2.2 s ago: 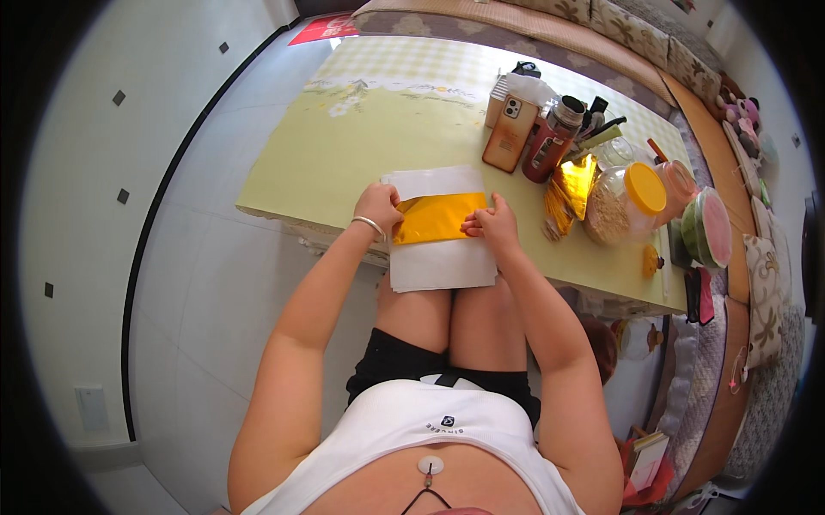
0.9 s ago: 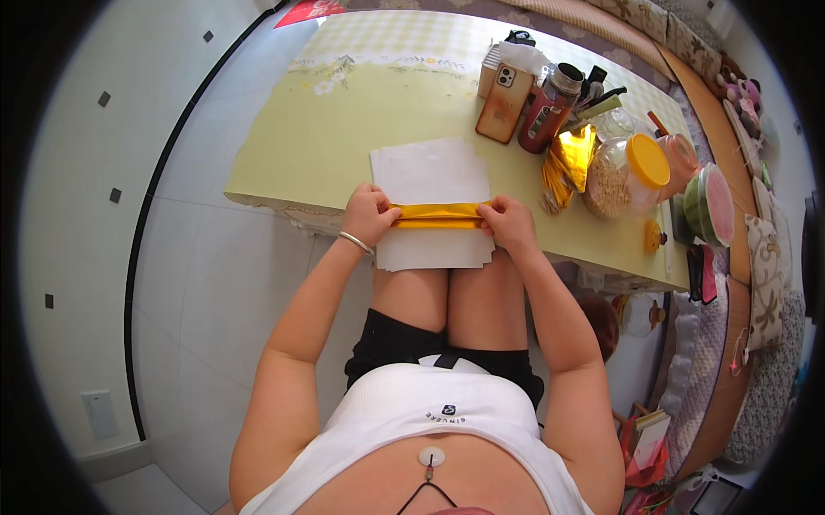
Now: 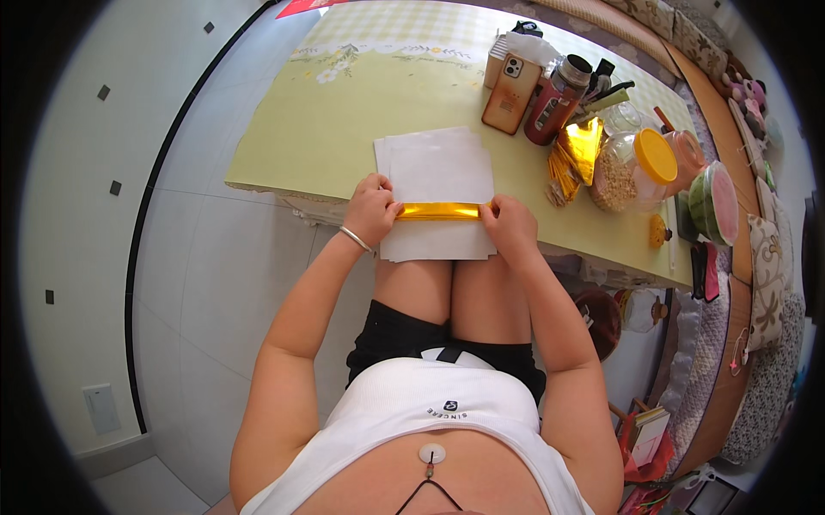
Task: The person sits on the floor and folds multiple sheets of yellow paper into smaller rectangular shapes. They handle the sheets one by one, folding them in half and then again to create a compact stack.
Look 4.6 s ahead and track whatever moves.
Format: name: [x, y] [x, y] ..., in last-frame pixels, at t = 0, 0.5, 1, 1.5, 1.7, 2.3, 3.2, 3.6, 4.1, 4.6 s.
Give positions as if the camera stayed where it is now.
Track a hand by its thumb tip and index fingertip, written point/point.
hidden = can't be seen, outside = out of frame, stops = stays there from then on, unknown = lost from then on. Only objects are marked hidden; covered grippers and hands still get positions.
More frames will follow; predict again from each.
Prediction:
gold foil paper sheet with white back: [438, 211] [437, 212] [439, 212] [440, 210] [433, 211] [435, 208] [446, 198] [433, 210] [443, 196] [442, 185]
left hand: [397, 205]/[388, 210] [399, 209]/[385, 210] [398, 209]/[390, 203] [410, 216]/[437, 208] [385, 207]/[403, 188] [420, 245]/[398, 199] [417, 202]/[416, 204] [419, 183]/[428, 181] [432, 222]/[426, 207] [412, 179]/[405, 175]
right hand: [484, 207]/[492, 212] [484, 206]/[492, 211] [483, 207]/[492, 211] [443, 245]/[446, 202] [448, 245]/[457, 199] [477, 221]/[473, 195] [481, 213]/[474, 197] [487, 218]/[472, 206] [459, 212]/[464, 209] [469, 173]/[482, 175]

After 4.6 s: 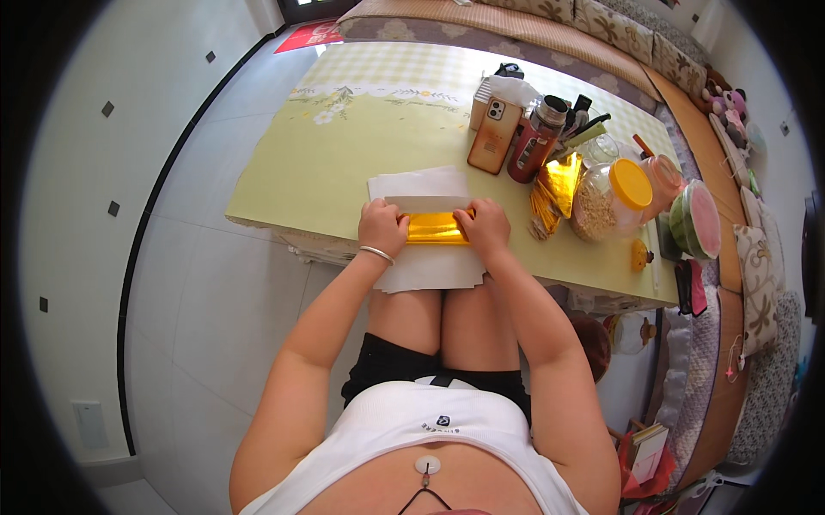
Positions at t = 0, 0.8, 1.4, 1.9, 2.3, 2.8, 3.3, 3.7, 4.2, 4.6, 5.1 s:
gold foil paper sheet with white back: [432, 224] [427, 223] [434, 221] [431, 211] [432, 210] [430, 207] [431, 207] [432, 213] [427, 227] [428, 231] [425, 222]
left hand: [404, 219]/[398, 215] [446, 275]/[444, 229] [410, 250]/[404, 211] [437, 239]/[431, 237] [442, 237]/[433, 240] [436, 229]/[430, 235] [436, 231]/[431, 238] [415, 238]/[415, 229] [394, 249]/[411, 234] [405, 256]/[410, 248] [396, 232]/[392, 228]
right hand: [457, 212]/[469, 214] [448, 225]/[452, 195] [469, 246]/[465, 226] [463, 242]/[461, 236] [464, 232]/[465, 230] [444, 253]/[446, 222] [436, 262]/[446, 219] [435, 275]/[431, 232] [451, 269]/[446, 246] [441, 257]/[444, 247] [426, 250]/[432, 247]

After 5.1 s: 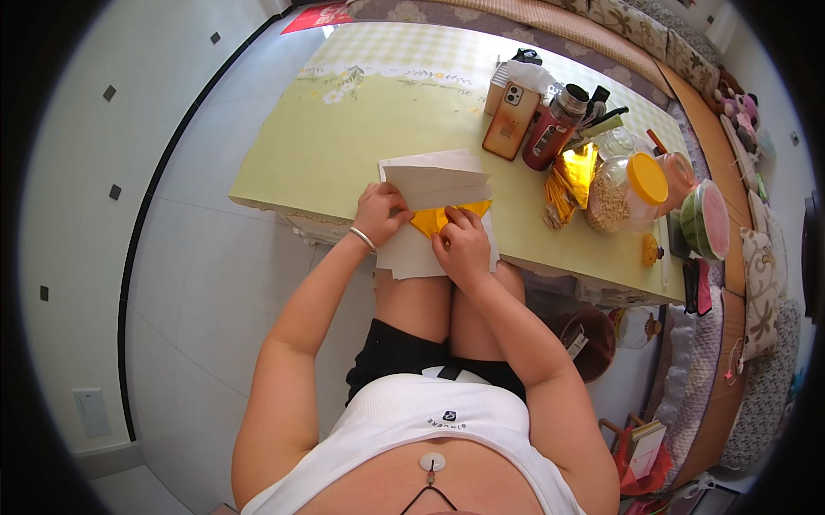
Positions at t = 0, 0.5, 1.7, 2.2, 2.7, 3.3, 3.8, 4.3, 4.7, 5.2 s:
gold foil paper sheet with white back: [437, 206] [436, 204] [445, 226] [446, 220] [439, 191] [443, 205] [533, 170] [579, 170] stops
gold foil paper sheet with white back: [416, 254] [416, 254] [416, 254] [416, 254] [416, 254] [416, 254] [416, 254] [416, 254] [416, 254] [438, 215]
left hand: [407, 215]/[403, 211] [408, 213]/[404, 207] [424, 223]/[430, 211] [410, 219]/[410, 211] [397, 197]/[397, 193] [401, 214]/[401, 211] [505, 199]/[504, 197] [566, 182]/[564, 186] [465, 207]/[461, 195] [415, 276]/[416, 258]
right hand: [438, 234]/[444, 232] [437, 232]/[434, 211] [459, 223]/[444, 199] [479, 223]/[474, 200] [479, 200]/[477, 195] [483, 205]/[481, 207] [475, 227]/[471, 216] [464, 228]/[471, 209] [477, 230]/[474, 220] [467, 265]/[463, 238]

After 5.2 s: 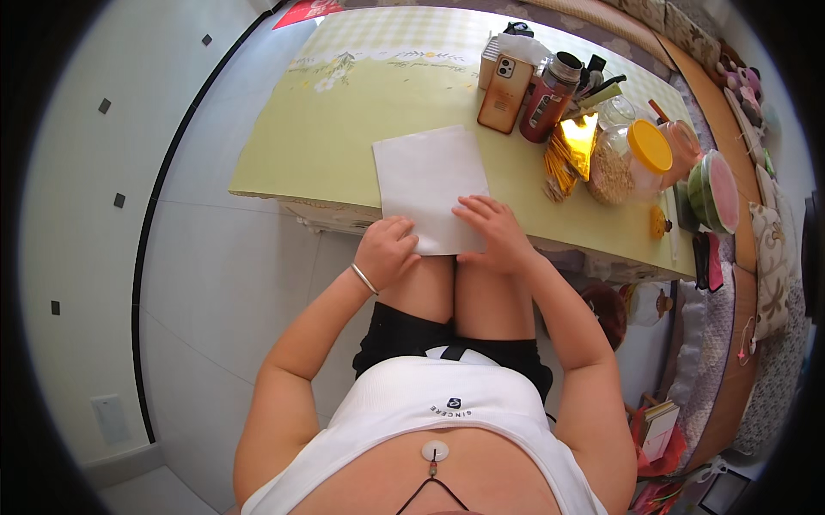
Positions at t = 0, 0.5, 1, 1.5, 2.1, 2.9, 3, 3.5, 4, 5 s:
gold foil paper sheet with white back: [434, 193] [438, 216] [426, 178] [428, 171] [431, 172] [435, 175] [431, 172] [437, 178] [434, 177] [430, 187]
left hand: [415, 257]/[414, 238] [409, 221]/[407, 222] [391, 197]/[385, 198] [394, 177]/[382, 183] [396, 174]/[395, 159] [437, 226]/[437, 182] [436, 226]/[437, 181] [408, 220]/[399, 176] [396, 182]/[388, 161] [394, 177]/[390, 183]
right hand: [467, 242]/[461, 215] [473, 222]/[471, 217] [474, 177]/[473, 179] [467, 171]/[479, 180] [468, 173]/[479, 179] [472, 174]/[484, 162] [451, 170]/[466, 144] [448, 212]/[468, 173] [465, 171]/[482, 149] [477, 172]/[479, 179]

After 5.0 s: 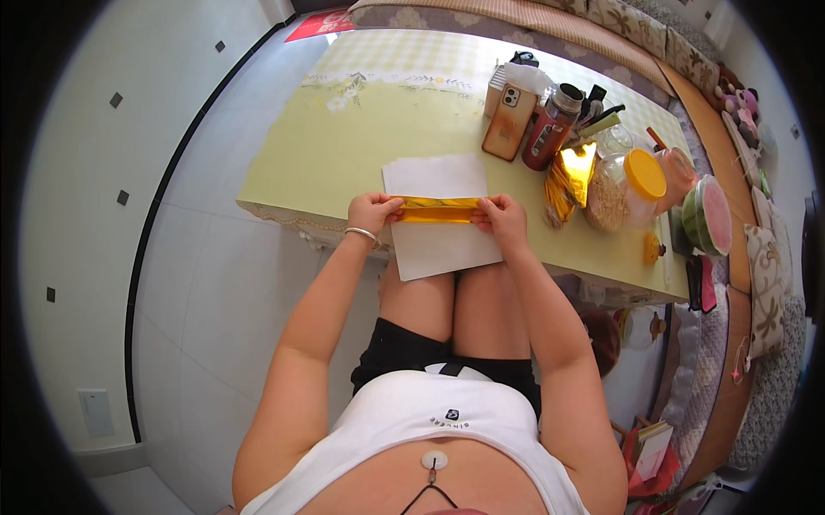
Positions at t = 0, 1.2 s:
left hand: [400, 198]/[396, 205] [405, 217]/[396, 217]

